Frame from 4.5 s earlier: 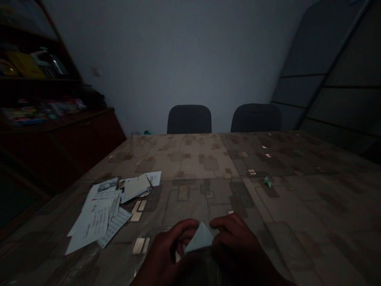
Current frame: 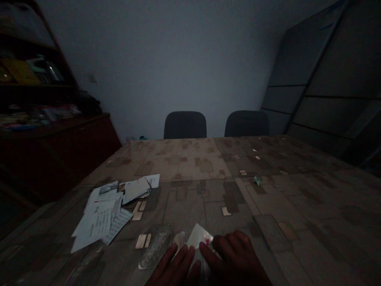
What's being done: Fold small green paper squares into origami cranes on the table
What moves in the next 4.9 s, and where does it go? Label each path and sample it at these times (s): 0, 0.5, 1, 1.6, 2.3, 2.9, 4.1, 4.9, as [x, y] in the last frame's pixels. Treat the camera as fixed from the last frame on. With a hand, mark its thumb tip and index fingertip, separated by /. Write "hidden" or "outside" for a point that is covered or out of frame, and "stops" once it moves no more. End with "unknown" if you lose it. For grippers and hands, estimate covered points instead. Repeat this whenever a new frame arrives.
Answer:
right hand: [209, 260]/[204, 246] [207, 261]/[205, 248] [212, 244]/[212, 245] [208, 245]/[210, 246] [218, 243]/[215, 246] [212, 247]/[211, 248] [208, 246]/[211, 246] [225, 230]/[229, 239]

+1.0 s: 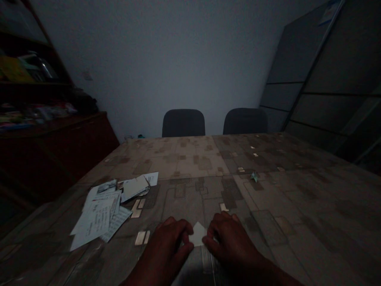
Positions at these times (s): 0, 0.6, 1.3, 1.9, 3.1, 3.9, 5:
green and white printed paper square: [198, 235] [200, 234] [199, 236] [199, 234] [197, 235] [197, 234] [200, 245]
left hand: [184, 242]/[190, 238] [191, 241]/[195, 238] [182, 243]/[189, 240] [191, 258]/[201, 246] [169, 256]/[188, 247] [187, 244]/[192, 224] [189, 247]/[194, 241]
right hand: [211, 239]/[210, 240] [207, 240]/[209, 241] [216, 238]/[213, 241] [210, 242]/[210, 242] [207, 241]/[209, 240] [223, 225]/[226, 234] [215, 248]/[206, 240]

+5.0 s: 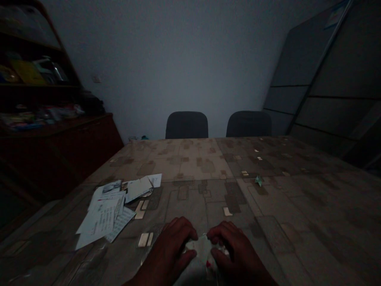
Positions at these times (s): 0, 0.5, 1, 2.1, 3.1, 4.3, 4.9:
green and white printed paper square: [203, 249] [203, 253] [207, 258] [208, 251] [223, 241] [206, 248] [205, 249]
left hand: [192, 251]/[197, 244] [194, 255]/[205, 236] [192, 267]/[188, 276] [195, 262]/[192, 269] [194, 263]/[196, 252] [189, 254]/[191, 263] [188, 257]/[189, 262]
right hand: [218, 253]/[209, 244] [205, 257]/[205, 256] [219, 253]/[226, 270] [221, 257]/[222, 261] [240, 231]/[231, 235] [217, 244]/[219, 247] [220, 241]/[220, 244]

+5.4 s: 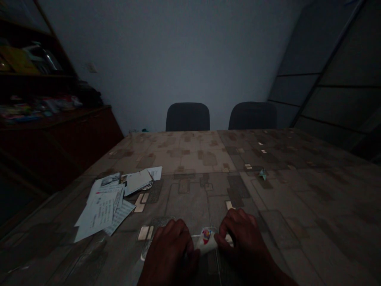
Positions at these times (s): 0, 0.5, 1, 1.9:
left hand: [187, 249]/[190, 254] [189, 248]/[194, 246] [202, 242]/[196, 250] [203, 241]/[195, 250]
right hand: [222, 234]/[223, 237] [222, 233]/[223, 237] [226, 226]/[226, 233] [237, 226]/[234, 229]

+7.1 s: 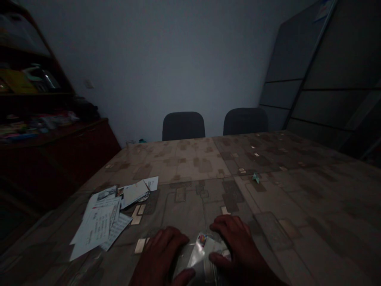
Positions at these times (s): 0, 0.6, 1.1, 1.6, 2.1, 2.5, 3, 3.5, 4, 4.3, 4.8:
green and white printed paper square: [205, 250] [203, 255] [201, 251] [200, 255] [200, 251] [200, 220] [199, 222] [207, 232] [203, 220] [202, 223] [206, 222]
right hand: [214, 255]/[210, 231] [204, 259]/[204, 244] [211, 252]/[202, 246] [209, 250]/[199, 247] [212, 250]/[200, 244] [215, 227]/[210, 227] [211, 229]/[212, 225] [215, 229]/[211, 228] [210, 233]/[208, 217] [207, 228]/[208, 214] [209, 226]/[211, 217]

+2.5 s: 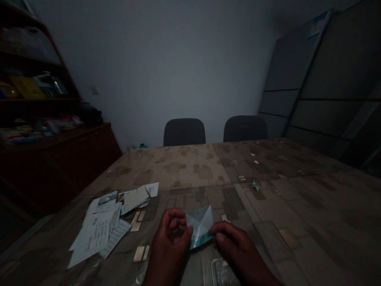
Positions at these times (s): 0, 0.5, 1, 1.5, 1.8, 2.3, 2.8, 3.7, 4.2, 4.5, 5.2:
green and white printed paper square: [200, 227] [200, 229] [207, 239] [203, 227] [202, 230] [206, 229] [204, 235] stops
left hand: [191, 224]/[183, 219] [186, 226]/[183, 211] [186, 232]/[198, 230] [193, 233]/[190, 238] [198, 230]/[193, 232] [191, 225]/[192, 213] [192, 239]/[200, 234] [196, 243]/[200, 247] [196, 243]/[197, 242] [196, 243]/[198, 245] [194, 245]/[199, 248]
right hand: [215, 235]/[210, 234] [211, 236]/[212, 232] [215, 236]/[211, 235] [210, 240]/[208, 223] [207, 235]/[209, 221] [209, 233]/[211, 224] [216, 231]/[214, 222] [215, 241]/[211, 239] [216, 240]/[213, 237] [215, 245]/[212, 237] [215, 244]/[210, 242]

